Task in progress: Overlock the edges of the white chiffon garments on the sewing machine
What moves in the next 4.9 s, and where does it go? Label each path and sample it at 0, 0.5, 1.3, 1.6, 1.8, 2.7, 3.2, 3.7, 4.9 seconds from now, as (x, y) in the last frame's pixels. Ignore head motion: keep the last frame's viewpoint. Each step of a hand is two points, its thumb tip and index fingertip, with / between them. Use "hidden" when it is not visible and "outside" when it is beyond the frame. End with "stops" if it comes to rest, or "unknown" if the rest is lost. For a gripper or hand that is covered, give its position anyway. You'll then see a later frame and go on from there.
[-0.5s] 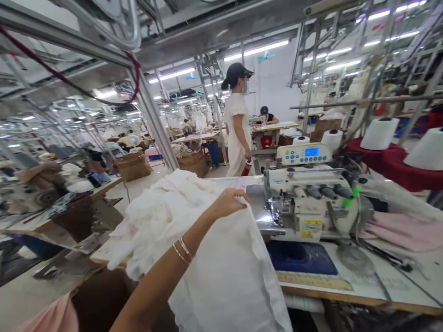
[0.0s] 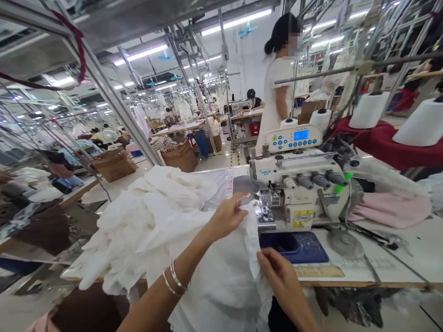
white chiffon garment: (221, 272) (206, 252) (200, 248) (200, 246) (200, 246) (208, 251) (209, 250) (211, 246) (212, 247)
left hand: (246, 210)/(251, 198) (253, 218)/(257, 216) (245, 230)/(259, 218) (252, 233)/(262, 227) (257, 227)/(263, 224) (263, 222)/(269, 213) (268, 227)/(272, 221) (260, 215)/(268, 214) (262, 228)/(270, 227)

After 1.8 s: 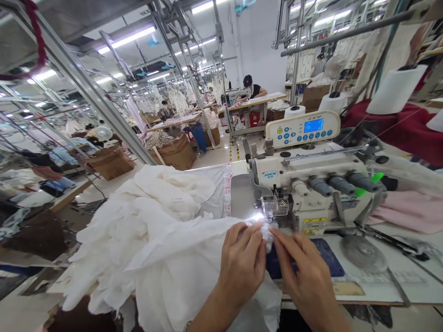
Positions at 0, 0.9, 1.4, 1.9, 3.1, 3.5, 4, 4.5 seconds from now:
white chiffon garment: (190, 272) (201, 275) (202, 275) (205, 269) (205, 270) (204, 266) (203, 264) (207, 258)
left hand: (260, 243)/(267, 240) (268, 237)/(274, 225) (273, 244)/(279, 237) (264, 228)/(273, 228) (266, 244)/(276, 244) (268, 238)/(273, 240) (268, 246)/(271, 241) (260, 221)/(266, 224)
right hand: (280, 248)/(273, 234) (282, 272)/(279, 273) (285, 270)/(282, 268) (282, 268)/(279, 269) (281, 278)/(275, 274) (279, 273)/(274, 270) (281, 272)/(275, 269) (279, 266)/(274, 268)

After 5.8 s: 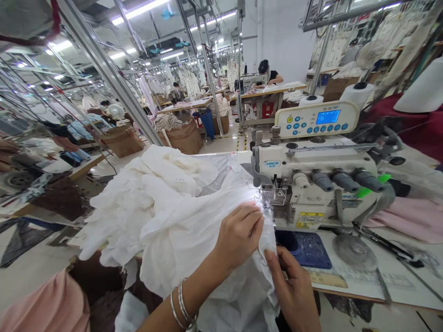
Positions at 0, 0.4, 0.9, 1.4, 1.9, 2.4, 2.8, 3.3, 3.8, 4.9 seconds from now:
white chiffon garment: (201, 238) (200, 236) (196, 237) (198, 233) (199, 233) (206, 235) (205, 225) (208, 230) (207, 223) (204, 222)
left hand: (261, 219)/(269, 218) (262, 222)/(269, 222) (262, 222)/(268, 219) (259, 209)/(263, 208) (254, 207)/(260, 207) (191, 172)/(196, 170) (250, 205)/(262, 204) (266, 235)/(272, 238) (260, 220)/(268, 222) (259, 220)/(266, 219)
right hand: (267, 254)/(265, 264) (266, 254)/(267, 274) (268, 253)/(269, 273) (268, 250)/(266, 261) (268, 247)/(264, 255) (261, 275)/(257, 289) (263, 270)/(260, 277) (269, 261)/(267, 277) (267, 254)/(268, 276) (266, 253)/(272, 279)

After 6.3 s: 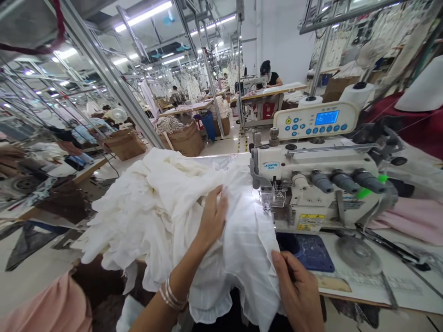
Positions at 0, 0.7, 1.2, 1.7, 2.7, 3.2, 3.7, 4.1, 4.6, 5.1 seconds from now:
white chiffon garment: (211, 235) (204, 235) (205, 225) (205, 222) (208, 223) (193, 210) (200, 211) stops
left hand: (224, 200)/(225, 189) (238, 194)/(241, 184) (260, 221)/(269, 221) (258, 215)/(266, 215) (225, 226)/(229, 216) (225, 195)/(246, 183) (258, 219)/(267, 218) (257, 222)/(265, 221) (252, 228)/(267, 230) (283, 247)/(274, 228)
right hand: (274, 255)/(272, 271) (264, 264)/(264, 275) (271, 259)/(269, 272) (271, 251)/(269, 266) (265, 254)/(265, 266) (259, 257)/(261, 274) (268, 252)/(265, 266) (271, 249)/(270, 269) (272, 253)/(268, 256) (270, 260)/(266, 274)

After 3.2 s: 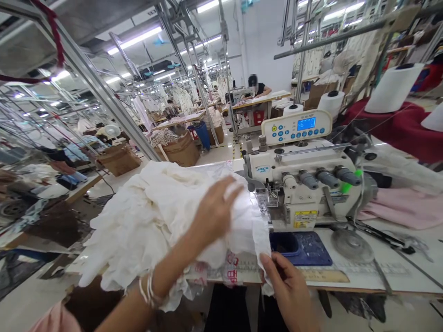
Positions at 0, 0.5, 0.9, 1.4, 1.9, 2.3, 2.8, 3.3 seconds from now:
white chiffon garment: (194, 217) (202, 216) (201, 215) (202, 213) (202, 215) (198, 213) (192, 214) (186, 222)
left hand: (223, 200)/(242, 187) (256, 220)/(264, 217) (256, 223)/(263, 220) (251, 228)/(265, 228) (281, 243)/(271, 226) (253, 223)/(264, 220) (251, 190)/(257, 195) (138, 164)/(149, 172)
right hand: (261, 256)/(265, 274) (268, 251)/(267, 265) (271, 247)/(272, 267) (272, 251)/(269, 256) (271, 257)/(269, 273) (256, 267)/(254, 279) (242, 281)/(243, 274) (214, 292)/(217, 301)

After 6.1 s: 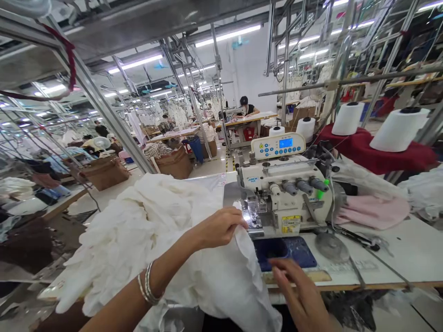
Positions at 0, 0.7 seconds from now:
white chiffon garment: (225, 277) (211, 278)
left hand: (236, 223)/(248, 233) (247, 238)/(255, 234)

